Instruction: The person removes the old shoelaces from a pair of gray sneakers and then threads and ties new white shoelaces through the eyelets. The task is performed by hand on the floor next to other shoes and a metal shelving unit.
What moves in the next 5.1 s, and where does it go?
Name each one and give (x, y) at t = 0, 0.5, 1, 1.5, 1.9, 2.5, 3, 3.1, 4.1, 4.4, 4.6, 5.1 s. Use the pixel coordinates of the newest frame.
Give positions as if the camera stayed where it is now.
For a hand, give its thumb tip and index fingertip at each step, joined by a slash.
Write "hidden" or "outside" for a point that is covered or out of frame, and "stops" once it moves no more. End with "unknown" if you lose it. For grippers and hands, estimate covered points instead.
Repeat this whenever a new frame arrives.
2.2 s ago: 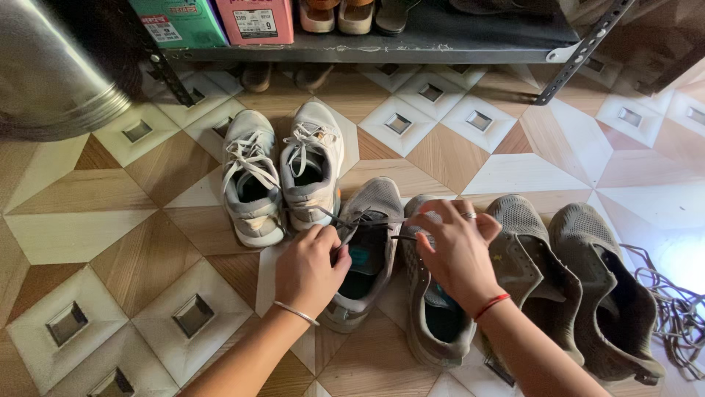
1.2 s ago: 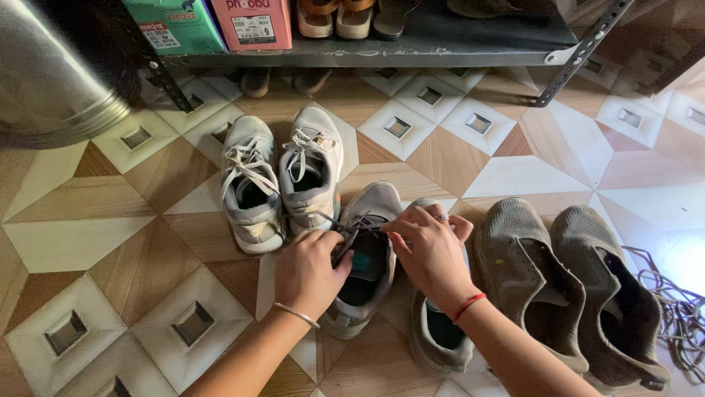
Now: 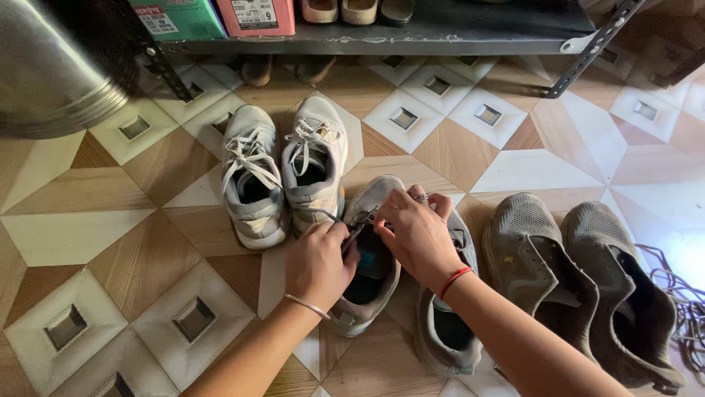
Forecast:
dark shoelace: (365, 221) (378, 223) (387, 225) (388, 219) (373, 218) (377, 218) (392, 223) (396, 223) (380, 221) (371, 219) stops
right hand: (381, 234)/(379, 228) (408, 227)/(406, 221) (433, 227)/(433, 221) (403, 225)/(407, 207) (388, 229)/(385, 221) (402, 224)/(399, 222) (435, 218)/(439, 216) (445, 219)/(446, 216) (400, 229)/(397, 217) (387, 229)/(387, 224) (384, 232)/(384, 227) (389, 226)/(388, 221)

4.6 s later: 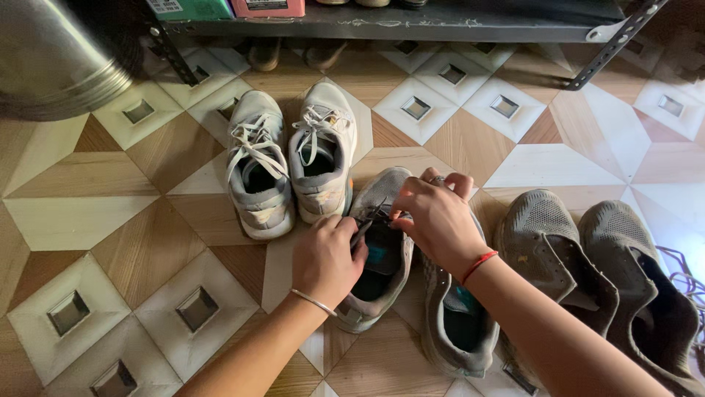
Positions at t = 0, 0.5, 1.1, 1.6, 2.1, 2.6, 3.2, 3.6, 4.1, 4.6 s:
dark shoelace: (381, 213) (380, 213) (398, 218) (415, 220) (426, 218) (419, 222) (384, 215) (389, 216) (419, 215) (449, 211)
right hand: (395, 228)/(395, 222) (400, 221)/(400, 216) (435, 224)/(432, 218) (473, 232)/(473, 223) (502, 218)/(506, 216) (461, 223)/(462, 211) (407, 225)/(410, 219) (414, 224)/(415, 218) (469, 214)/(469, 207) (522, 216)/(530, 213)

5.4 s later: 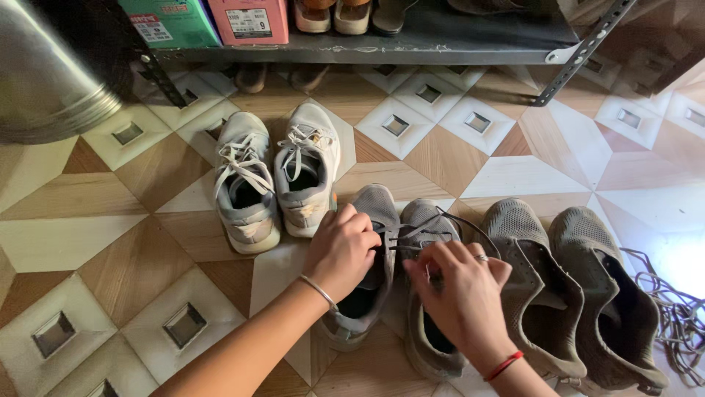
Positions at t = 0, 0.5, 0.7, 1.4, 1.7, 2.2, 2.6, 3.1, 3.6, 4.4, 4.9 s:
dark shoelace: (422, 225) (423, 226) (420, 226) (400, 224) (406, 224) (417, 228) (414, 228) (400, 228) (391, 239) (411, 232) (405, 237)
left hand: (373, 252)/(376, 249) (381, 246)/(377, 248) (375, 238)/(370, 239) (333, 201)/(328, 206) (363, 226)/(365, 216) (381, 251)/(380, 251) (375, 243)/(367, 242) (353, 214)/(346, 215) (329, 202)/(320, 203) (386, 253)/(383, 247) (372, 233)/(364, 234)
right hand: (409, 268)/(426, 269) (386, 272)/(410, 292) (389, 272)/(409, 290) stops

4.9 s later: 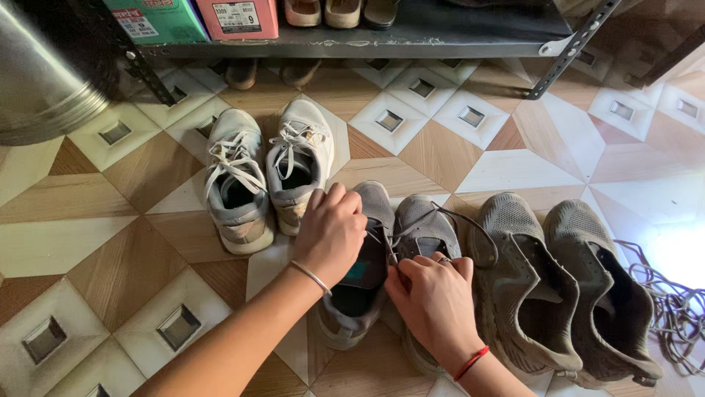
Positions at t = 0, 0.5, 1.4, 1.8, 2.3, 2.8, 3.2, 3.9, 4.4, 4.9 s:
dark shoelace: (399, 235) (379, 239) (359, 227) (346, 202) (347, 215) (373, 232) (394, 238) (389, 239) (381, 235) (371, 227)
left hand: (365, 231)/(357, 233) (344, 213)/(338, 216) (300, 179)/(292, 184) (296, 163)/(282, 164) (299, 197)/(291, 190) (358, 245)/(351, 229) (375, 241)/(374, 236) (378, 232)/(372, 229) (363, 212)/(355, 214) (342, 200)/(332, 192)

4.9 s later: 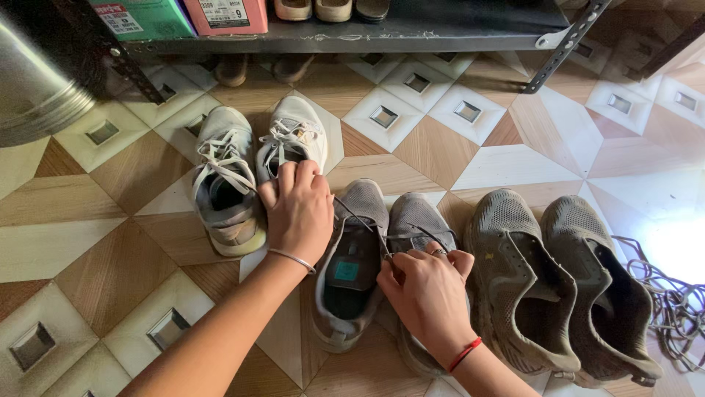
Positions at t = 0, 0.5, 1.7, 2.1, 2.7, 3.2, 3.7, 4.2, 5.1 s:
dark shoelace: (365, 224) (385, 236) (340, 206) (337, 203) (315, 204) (369, 229) (340, 211) (330, 215) (374, 233)
left hand: (335, 197)/(324, 189) (373, 243)/(370, 232) (321, 191)/(315, 194) (313, 186)/(306, 184) (370, 247)/(372, 238) (357, 222)/(355, 221) (327, 204)/(321, 205) (310, 188)/(311, 190) (365, 232)/(363, 230)

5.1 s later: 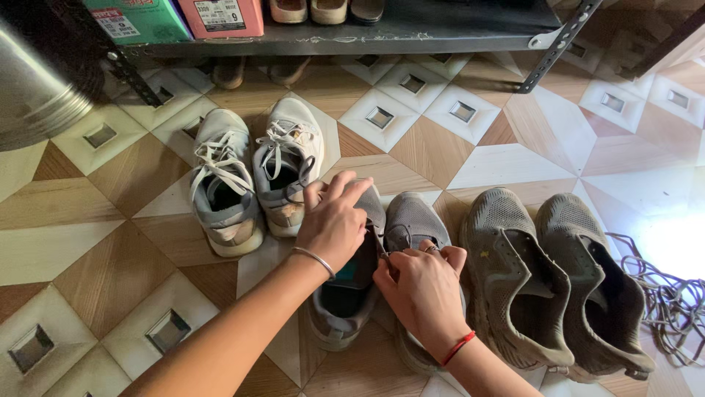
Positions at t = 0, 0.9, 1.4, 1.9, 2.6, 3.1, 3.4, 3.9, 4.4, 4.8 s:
dark shoelace: (371, 229) (340, 210) (324, 208) (316, 203) (308, 217) (305, 226) (305, 223) (305, 214) (306, 205) (311, 206)
left hand: (362, 228)/(360, 227) (326, 205)/(322, 209) (306, 192)/(298, 189) (287, 158)/(275, 162) (283, 199)/(272, 206) (279, 264)/(273, 262) (264, 245)/(263, 232) (270, 292)/(274, 285) (326, 250)/(312, 249) (332, 255)/(319, 251)
right hand: (380, 265)/(396, 282) (382, 264)/(399, 285) (382, 264)/(398, 284) (382, 263)/(397, 282) (369, 257)/(392, 273) (381, 230)/(371, 221) (362, 229)/(354, 220) (351, 235)/(349, 223) stops

